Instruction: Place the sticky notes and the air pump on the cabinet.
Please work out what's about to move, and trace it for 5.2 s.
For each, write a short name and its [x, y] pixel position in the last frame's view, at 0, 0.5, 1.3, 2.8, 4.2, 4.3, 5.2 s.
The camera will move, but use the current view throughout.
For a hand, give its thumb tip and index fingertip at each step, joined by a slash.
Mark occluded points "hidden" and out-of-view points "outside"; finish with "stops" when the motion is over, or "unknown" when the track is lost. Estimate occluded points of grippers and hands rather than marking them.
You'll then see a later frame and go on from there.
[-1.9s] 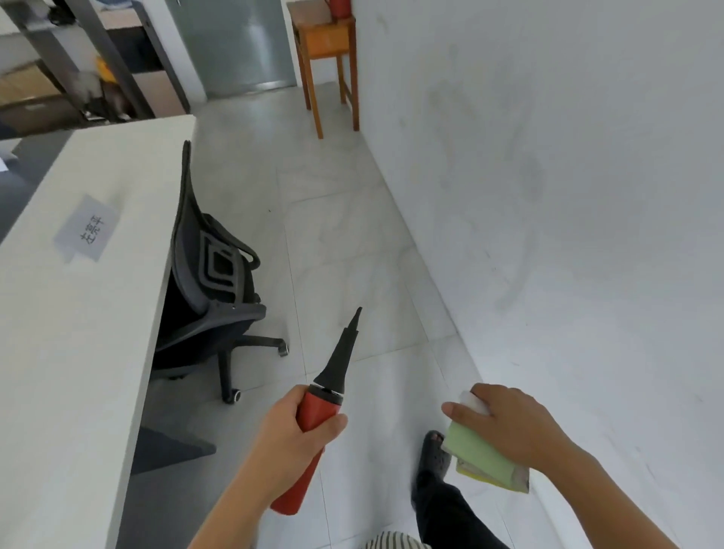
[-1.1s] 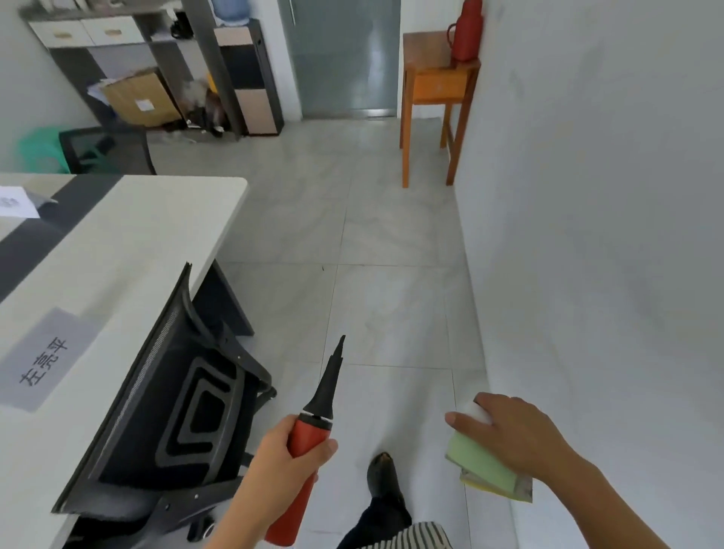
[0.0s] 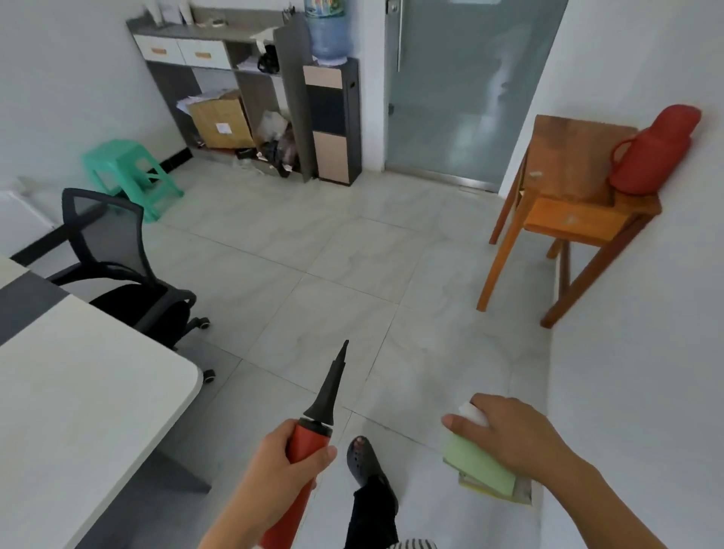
red and black air pump: [310, 439] [297, 211] [226, 126] [149, 41] outside [221, 3] [224, 7]
stack of green and yellow sticky notes: [483, 464] [404, 231] [287, 118] [192, 38] [227, 27] [227, 27] [220, 28]
left hand: [337, 449]/[322, 436] [315, 218]/[306, 217] [237, 128]/[231, 131] [157, 44]/[153, 45] [219, 3]/outside [223, 8]/[222, 3] [212, 19]/[213, 19]
right hand: [442, 414]/[480, 430] [382, 207]/[405, 223] [270, 113]/[285, 114] [182, 32]/[193, 38] [226, 22]/[233, 27] [228, 22]/[234, 27] [220, 21]/[226, 28]

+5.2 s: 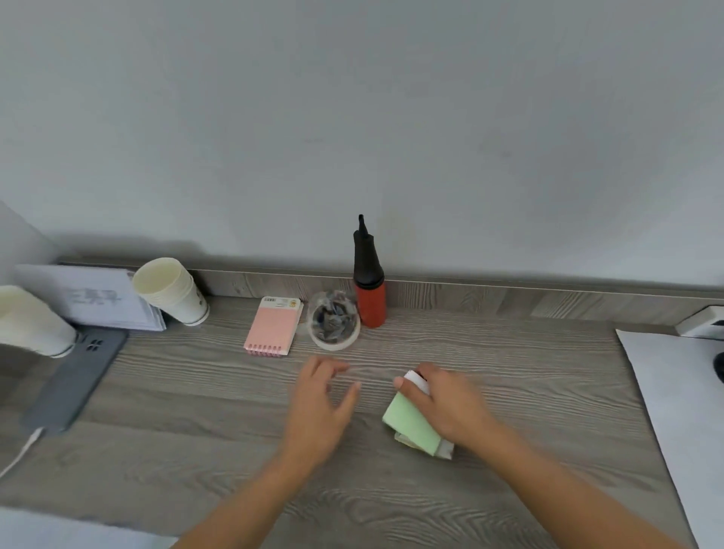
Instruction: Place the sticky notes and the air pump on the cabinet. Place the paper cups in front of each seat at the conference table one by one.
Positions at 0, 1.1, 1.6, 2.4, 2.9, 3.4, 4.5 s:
stack of green and yellow sticky notes: [414, 422] [386, 404] [262, 323] [269, 314] stops
stack of white paper cups: [172, 292] [172, 292] [172, 292] [172, 292] [172, 292] [177, 323] outside
left hand: [360, 382]/[350, 366] [391, 437]/[368, 406] [278, 337]/[243, 324] [230, 361]/[222, 355] [153, 390]/[152, 377] [155, 394]/[144, 367] outside
right hand: [395, 376]/[415, 385] [439, 404]/[428, 405] [367, 411]/[373, 386] [350, 398]/[360, 379] [153, 315]/[164, 260] [150, 316]/[180, 278] outside

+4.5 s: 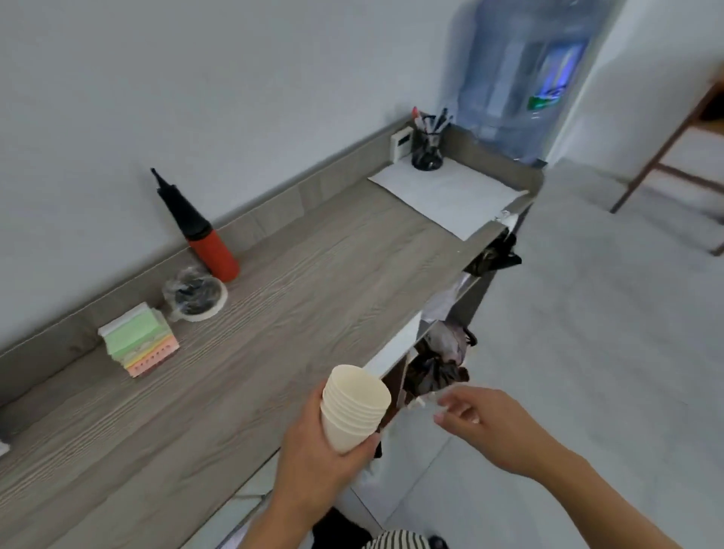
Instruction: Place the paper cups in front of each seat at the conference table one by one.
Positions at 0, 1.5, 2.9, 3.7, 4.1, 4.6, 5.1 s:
stack of white paper cups: [353, 409] outside hidden hidden hidden hidden hidden
left hand: [385, 441]/[349, 386] outside unknown
right hand: [433, 410]/[432, 406] outside unknown

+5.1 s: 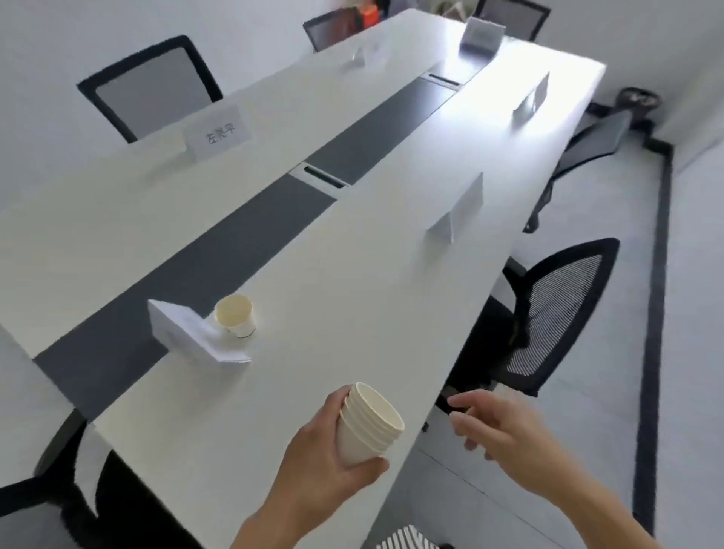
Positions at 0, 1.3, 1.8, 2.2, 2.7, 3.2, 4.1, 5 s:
stack of white paper cups: [368, 424] outside outside outside [670, 123] [629, 122] [546, 171] [543, 124]
single white paper cup: hidden outside outside outside [687, 123] [582, 108] [429, 176] [429, 180]
left hand: [389, 468]/[367, 393] outside outside outside [688, 132]/[657, 112] [644, 122]/[610, 118] [559, 162]/[525, 177] [560, 127]/[527, 117]
right hand: [451, 416]/[444, 408] outside outside outside [694, 113]/[698, 117] [581, 94]/[579, 102] [428, 159]/[427, 168] [526, 118]/[520, 123]

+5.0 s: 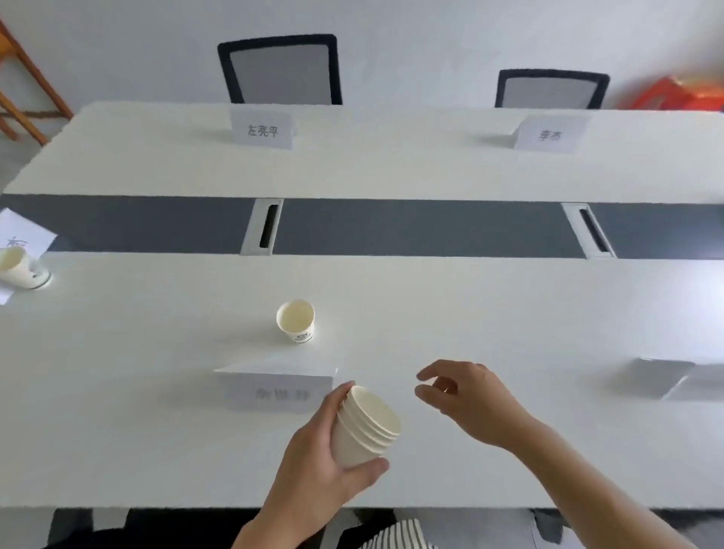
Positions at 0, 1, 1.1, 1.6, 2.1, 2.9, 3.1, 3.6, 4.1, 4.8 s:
stack of white paper cups: [364, 427] hidden hidden hidden hidden outside outside outside outside outside
single white paper cup: hidden hidden hidden hidden hidden outside outside outside outside [673, 287]

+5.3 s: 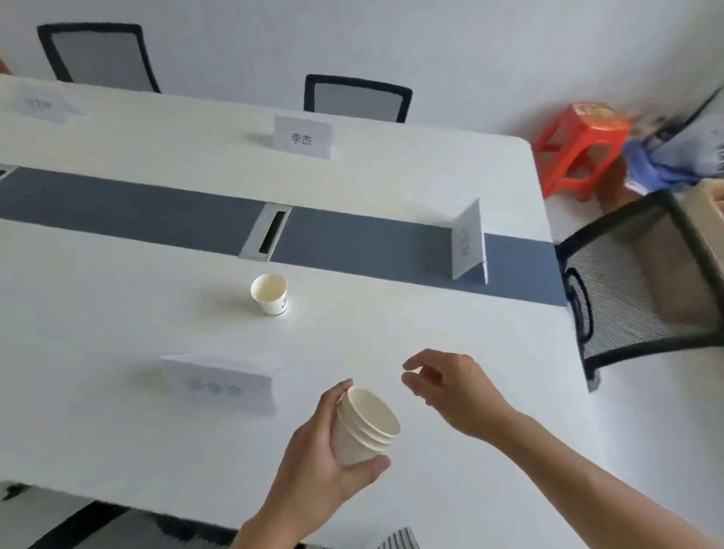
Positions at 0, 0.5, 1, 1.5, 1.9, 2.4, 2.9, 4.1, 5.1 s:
stack of white paper cups: [363, 427] outside outside outside outside outside outside [628, 68] [563, 110]
single white paper cup: hidden hidden hidden outside outside outside outside [612, 61] [503, 98]
left hand: [391, 466]/[357, 384] outside outside outside outside outside outside [639, 68]/[615, 64] [561, 103]/[555, 111]
right hand: [407, 375]/[406, 377] outside outside outside outside outside outside [607, 54]/[618, 53] [492, 89]/[499, 87]

